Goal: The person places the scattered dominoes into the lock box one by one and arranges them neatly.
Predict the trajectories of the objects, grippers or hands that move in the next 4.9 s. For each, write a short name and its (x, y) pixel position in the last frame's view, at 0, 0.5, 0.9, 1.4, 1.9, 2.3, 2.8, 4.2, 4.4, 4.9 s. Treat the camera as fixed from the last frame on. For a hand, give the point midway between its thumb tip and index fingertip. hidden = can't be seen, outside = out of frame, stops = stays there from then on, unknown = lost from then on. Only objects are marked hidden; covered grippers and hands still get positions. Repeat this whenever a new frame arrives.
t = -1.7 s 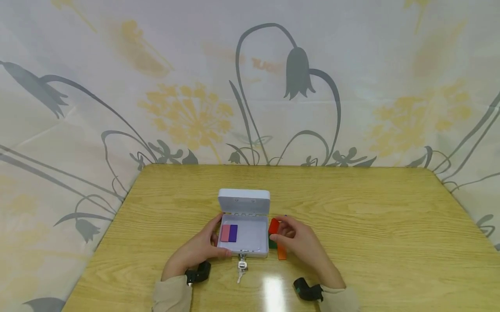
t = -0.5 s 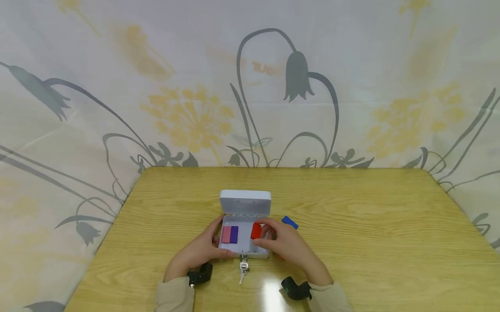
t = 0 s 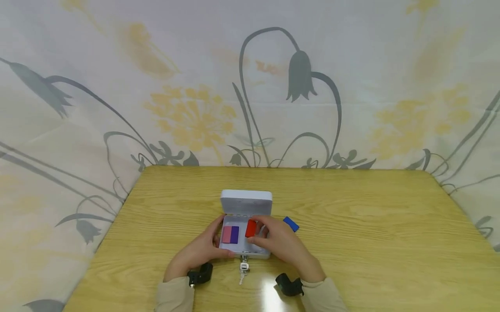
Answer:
right hand: (250, 229) (245, 227) (244, 230) (243, 231) (244, 236) (246, 237) (247, 238) (244, 230) (245, 227) (259, 221)

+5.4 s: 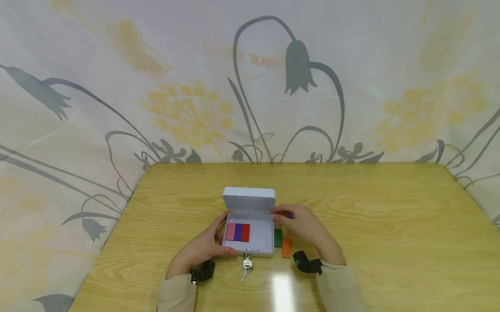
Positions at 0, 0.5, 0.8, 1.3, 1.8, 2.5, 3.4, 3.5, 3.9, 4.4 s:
right hand: (273, 215) (284, 211) (292, 210) (299, 212) (297, 217) (295, 219) stops

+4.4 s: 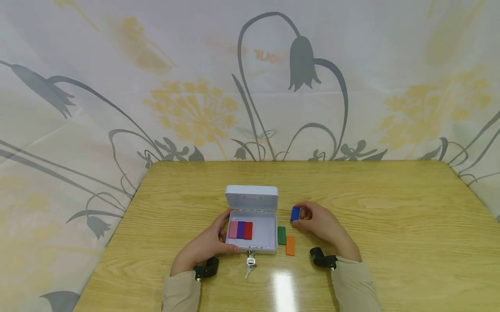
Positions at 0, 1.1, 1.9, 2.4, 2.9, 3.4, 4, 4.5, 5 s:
blue domino: (295, 214) (289, 218) (281, 218) (275, 220) (267, 222) (263, 224) (259, 225) stops
right hand: (296, 215) (289, 219) (281, 220) (275, 221) (267, 223) (263, 225) (259, 227) stops

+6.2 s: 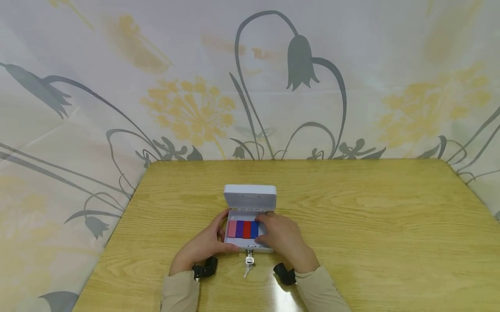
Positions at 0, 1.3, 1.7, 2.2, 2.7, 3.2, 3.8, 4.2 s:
right hand: (258, 230) (268, 215) (272, 216) (274, 218) (282, 230) (287, 241) (289, 241) (290, 236)

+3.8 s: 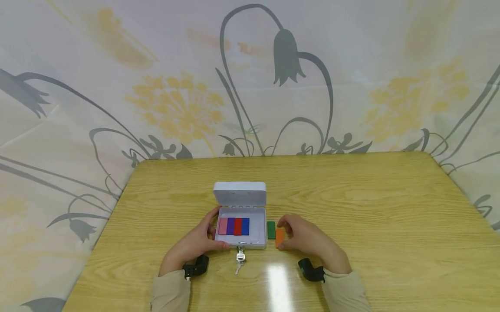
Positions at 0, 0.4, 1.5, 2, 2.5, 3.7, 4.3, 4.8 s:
orange domino: (280, 237) (281, 233) (282, 229) (279, 226) (276, 222) (264, 218) (262, 219) (259, 221)
right hand: (280, 236) (280, 231) (283, 230) (280, 227) (276, 222) (265, 219) (262, 219) (261, 221)

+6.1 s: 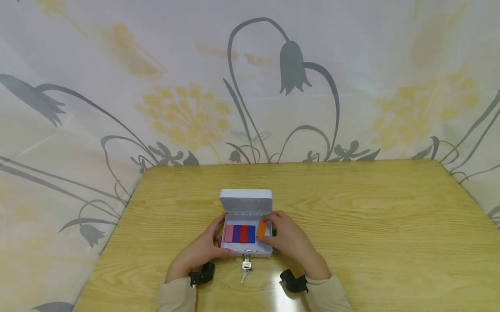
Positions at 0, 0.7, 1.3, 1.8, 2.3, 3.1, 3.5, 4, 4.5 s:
right hand: (262, 229) (262, 231) (262, 233) (263, 232) (262, 233) (259, 233) (260, 228) (269, 219) (277, 215)

